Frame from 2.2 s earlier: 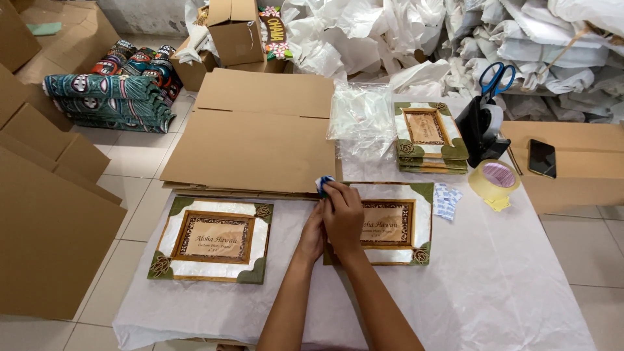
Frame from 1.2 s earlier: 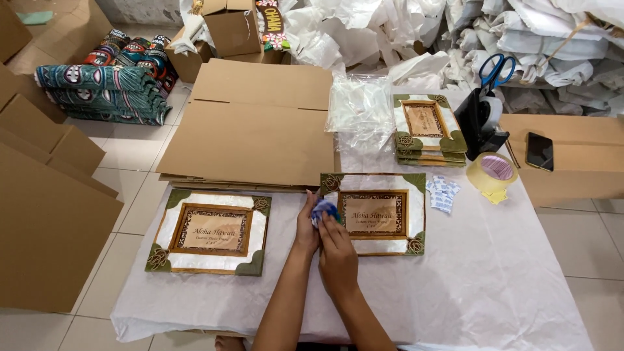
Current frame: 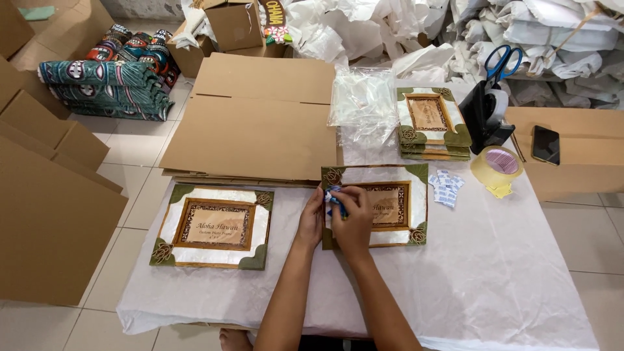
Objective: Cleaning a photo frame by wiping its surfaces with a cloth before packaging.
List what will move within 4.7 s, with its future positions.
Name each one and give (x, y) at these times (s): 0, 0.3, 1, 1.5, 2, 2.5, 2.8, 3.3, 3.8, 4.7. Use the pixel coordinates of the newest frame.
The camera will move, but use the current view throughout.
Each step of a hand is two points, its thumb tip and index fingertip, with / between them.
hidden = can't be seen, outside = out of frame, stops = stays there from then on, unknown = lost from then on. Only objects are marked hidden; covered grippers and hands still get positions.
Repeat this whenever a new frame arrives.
blue patterned cloth: (334, 201) (326, 217) (335, 233) (342, 243) (329, 235) (335, 220) (338, 210) (329, 201) (331, 195) (347, 175)
left hand: (322, 184)/(327, 174) (322, 186)/(327, 175) (322, 184)/(329, 174) (321, 187)/(333, 176) (321, 187)/(327, 177) (323, 186)/(330, 175) (323, 185)/(328, 175) (323, 189)/(328, 178) (328, 193)/(327, 178) (333, 192)/(332, 175)
right hand: (335, 202)/(331, 192) (332, 225)/(324, 217) (337, 238)/(327, 232) (343, 249)/(336, 239) (332, 241)/(324, 236) (333, 226)/(328, 219) (340, 214)/(335, 208) (329, 205)/(325, 198) (331, 197)/(328, 190) (350, 183)/(339, 174)

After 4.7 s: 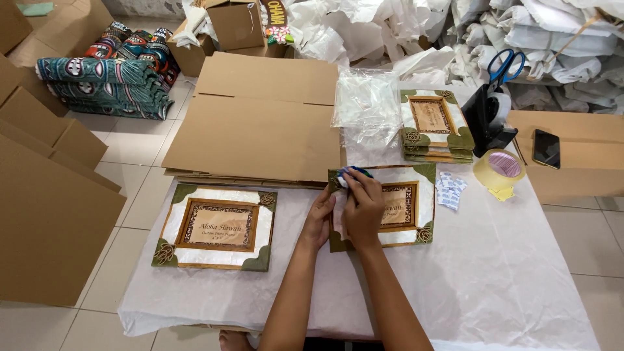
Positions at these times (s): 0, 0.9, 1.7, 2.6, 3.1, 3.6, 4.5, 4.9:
blue patterned cloth: (351, 176) (365, 179) (357, 181) (371, 175) (408, 172) (377, 177) (394, 180) (420, 182)
right hand: (355, 184)/(343, 175) (358, 192)/(352, 180) (354, 186)/(354, 177) (344, 195)/(349, 171) (391, 187)/(396, 164) (369, 203)/(360, 173) (392, 203)/(383, 181) (414, 203)/(412, 179)

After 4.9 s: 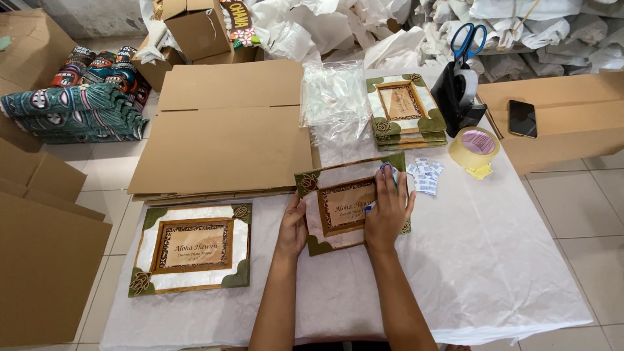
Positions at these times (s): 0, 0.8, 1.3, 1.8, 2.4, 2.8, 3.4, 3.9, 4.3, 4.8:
blue patterned cloth: (387, 174) (384, 167) (398, 182) (392, 190) (394, 214) (396, 223) (394, 228) (385, 221) (366, 233) (358, 229)
right hand: (384, 196)/(378, 171) (376, 194)/(373, 167) (391, 208)/(394, 177) (397, 208)/(394, 179) (397, 236)/(395, 206) (406, 228)/(406, 214) (407, 235)/(405, 227) (381, 236)/(379, 229) (366, 239)/(366, 235) (354, 235)/(353, 232)

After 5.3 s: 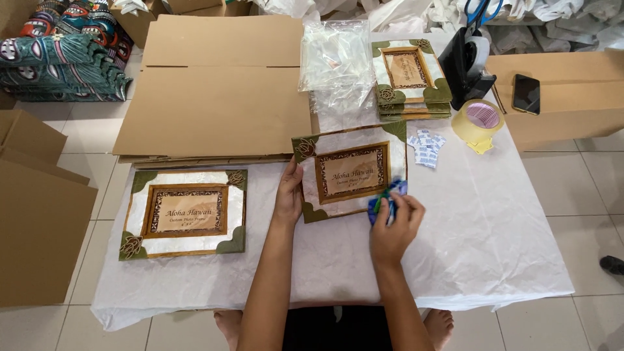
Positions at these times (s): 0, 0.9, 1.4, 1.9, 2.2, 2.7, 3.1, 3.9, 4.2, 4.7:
blue patterned cloth: (386, 200) (342, 215) (359, 207) (351, 206) (364, 201) (370, 200) (372, 199) (368, 204) (364, 206) (383, 201)
right hand: (385, 200)/(390, 194) (345, 214)/(342, 209) (361, 208)/(362, 203) (346, 213)/(344, 207) (365, 210)/(361, 206) (367, 206)/(366, 197) (371, 209)/(366, 200) (370, 208)/(366, 200) (363, 210)/(359, 203) (381, 205)/(379, 196)

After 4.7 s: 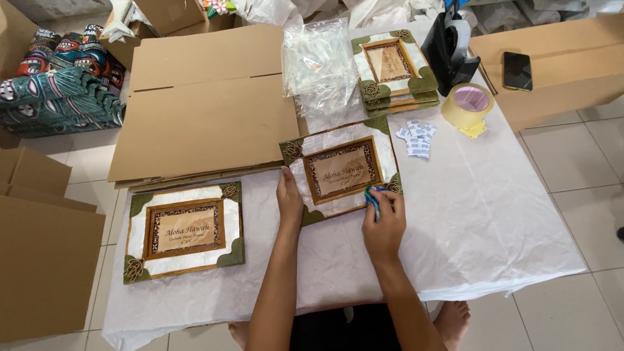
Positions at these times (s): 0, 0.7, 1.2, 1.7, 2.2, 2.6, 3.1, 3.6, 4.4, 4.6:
blue patterned cloth: (375, 197) (341, 205) (328, 211) (329, 208) (374, 197) (351, 200) (326, 206) (333, 204) (373, 198) (359, 201)
right hand: (374, 201)/(370, 192) (345, 212)/(338, 203) (332, 219)/(320, 208) (331, 219)/(319, 211) (375, 202)/(370, 193) (354, 207)/(347, 197) (327, 217)/(314, 209) (332, 214)/(322, 210) (372, 204)/(369, 197) (359, 207)/(357, 202)

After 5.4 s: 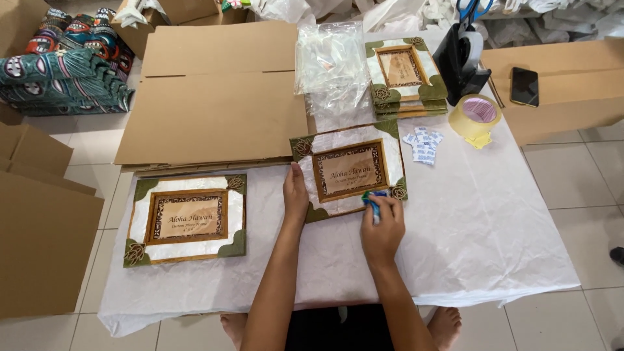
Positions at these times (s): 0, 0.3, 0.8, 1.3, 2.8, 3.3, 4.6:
blue patterned cloth: (374, 200) (361, 203) (383, 196) (354, 202) (333, 208) (326, 210) (319, 211)
right hand: (373, 206)/(369, 200) (359, 207)/(355, 201) (384, 200)/(385, 191) (354, 209)/(352, 200) (331, 218)/(322, 208) (325, 219)/(318, 214) (318, 222)/(311, 216)

